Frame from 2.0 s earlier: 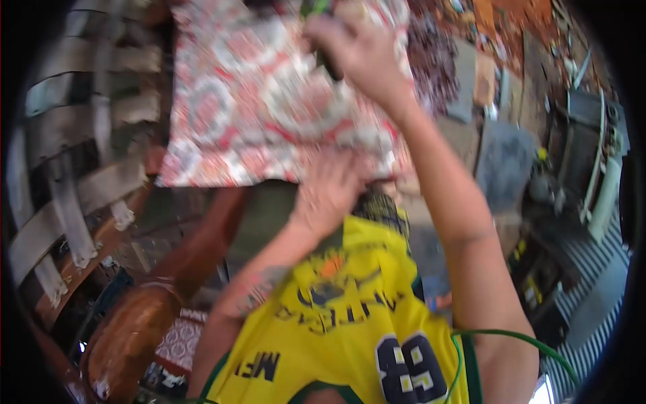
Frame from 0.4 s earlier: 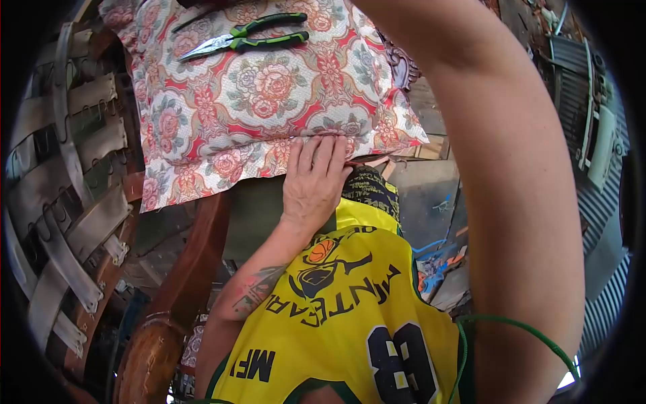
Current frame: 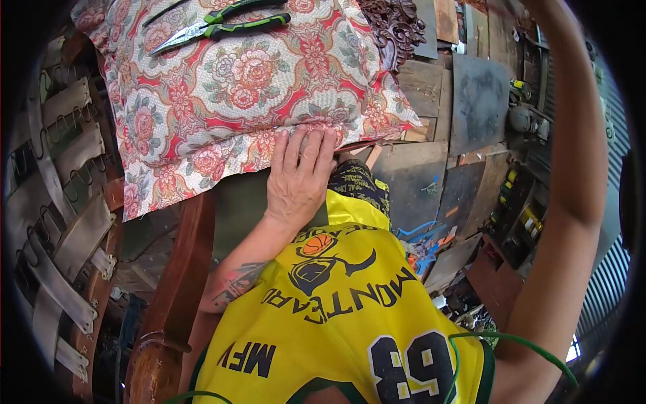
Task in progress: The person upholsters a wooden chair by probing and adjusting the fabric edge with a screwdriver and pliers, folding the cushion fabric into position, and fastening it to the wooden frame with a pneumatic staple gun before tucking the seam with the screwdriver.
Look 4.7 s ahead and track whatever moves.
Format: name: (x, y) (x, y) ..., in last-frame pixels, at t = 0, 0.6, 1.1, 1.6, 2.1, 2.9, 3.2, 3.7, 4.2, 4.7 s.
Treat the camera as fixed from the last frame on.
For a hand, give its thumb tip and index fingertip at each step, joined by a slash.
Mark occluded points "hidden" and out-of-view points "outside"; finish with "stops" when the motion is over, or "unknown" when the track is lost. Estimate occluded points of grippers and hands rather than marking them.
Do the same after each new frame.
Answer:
orange pneumatic staple gun: hidden (436, 173) (388, 161) (376, 158) (370, 152) (368, 144) (361, 140) (412, 171) (487, 160) (505, 116)

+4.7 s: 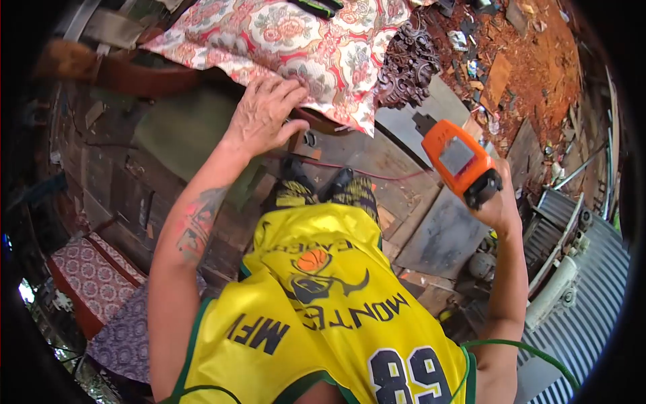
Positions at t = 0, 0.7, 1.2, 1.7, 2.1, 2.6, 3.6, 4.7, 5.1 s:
orange pneumatic staple gun: (457, 160) (454, 30) (366, 12) (339, 49) (311, 55) (300, 57) (301, 67) stops
left hand: (302, 122)/(303, 89) (281, 97)/(263, 87) (308, 96)/(285, 89) (296, 94)/(283, 92) (294, 97)/(280, 91) (295, 100)/(278, 93) (293, 102)/(281, 91) (290, 99)/(281, 94) (288, 100)/(279, 95)
right hand: (463, 190)/(466, 156) (474, 56)/(459, 33) (393, 37)/(363, 15) (371, 40)/(336, 60) (334, 64)/(325, 50) (329, 63)/(324, 53) (330, 77)/(317, 66) (331, 74)/(319, 70) (327, 71)/(319, 61)

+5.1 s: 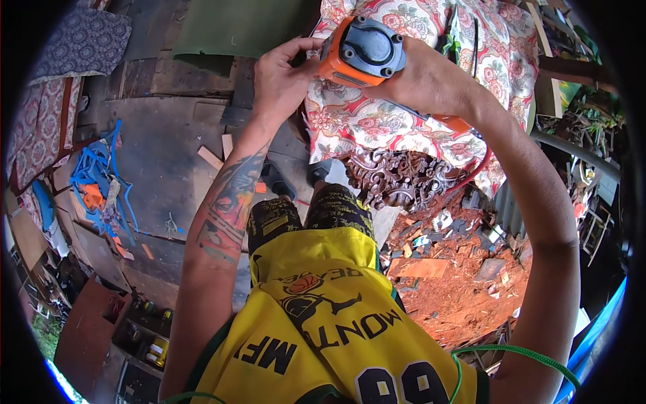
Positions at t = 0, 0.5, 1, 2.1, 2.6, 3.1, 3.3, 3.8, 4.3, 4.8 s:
orange pneumatic staple gun: (363, 56) (504, 148) (440, 223) (461, 162) (426, 45) (389, 31) (385, 32) (372, 32) (379, 39) (379, 41)
left hand: (318, 56)/(321, 45) (321, 60)/(322, 45) (329, 54)/(309, 23) (334, 54)/(303, 18) (324, 52)/(298, 15) (320, 53)/(303, 15) (323, 54)/(306, 16) (327, 50)/(302, 16) (321, 49)/(302, 17) (324, 46)/(304, 12)
right hand: (371, 85)/(379, 75) (496, 179)/(493, 124) (448, 238)/(438, 222) (457, 198)/(465, 172) (418, 84)/(433, 76) (386, 66)/(393, 51) (380, 69)/(388, 53) (374, 71)/(376, 53) (382, 79)/(385, 61) (373, 72)/(365, 43)

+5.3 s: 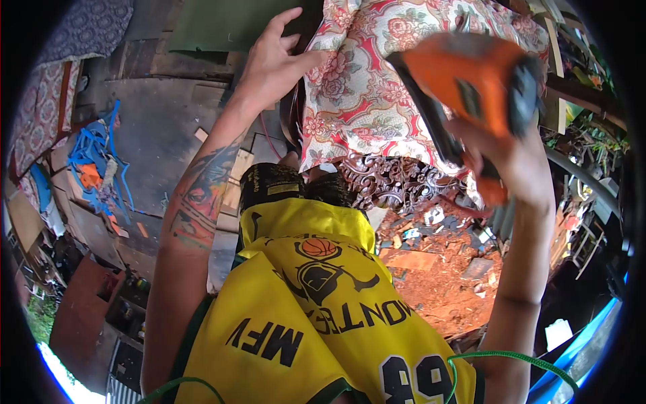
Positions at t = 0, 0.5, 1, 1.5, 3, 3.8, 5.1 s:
orange pneumatic staple gun: (469, 96) (422, 227) (400, 225) (397, 225) (476, 231) (514, 75) (526, 113)
left hand: (324, 57)/(300, 13) (331, 53)/(302, 9) (341, 67)/(308, 23) (358, 88)/(304, 27) (343, 46)/(324, 9) (334, 46)/(320, 17) (342, 27)/(333, 7)
right hand: (444, 123)/(442, 98) (420, 251)/(420, 224) (384, 253)/(397, 231) (385, 249)/(393, 236) (452, 234)/(467, 228) (514, 74)/(531, 64) (476, 100)/(476, 99)

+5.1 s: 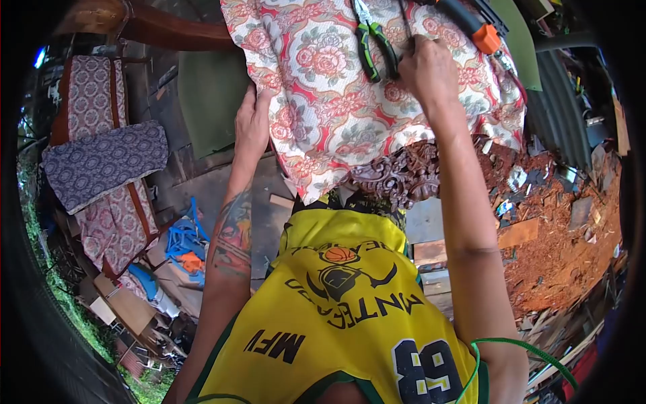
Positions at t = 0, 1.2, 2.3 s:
yellow and black screwdriver: (410, 38) (296, 191) (255, 169)
left hand: (271, 90)/(262, 78) (282, 96)/(281, 73) (282, 104)/(289, 102)
right hand: (415, 53)/(419, 50) (287, 204)/(289, 183) (259, 175)/(249, 163)

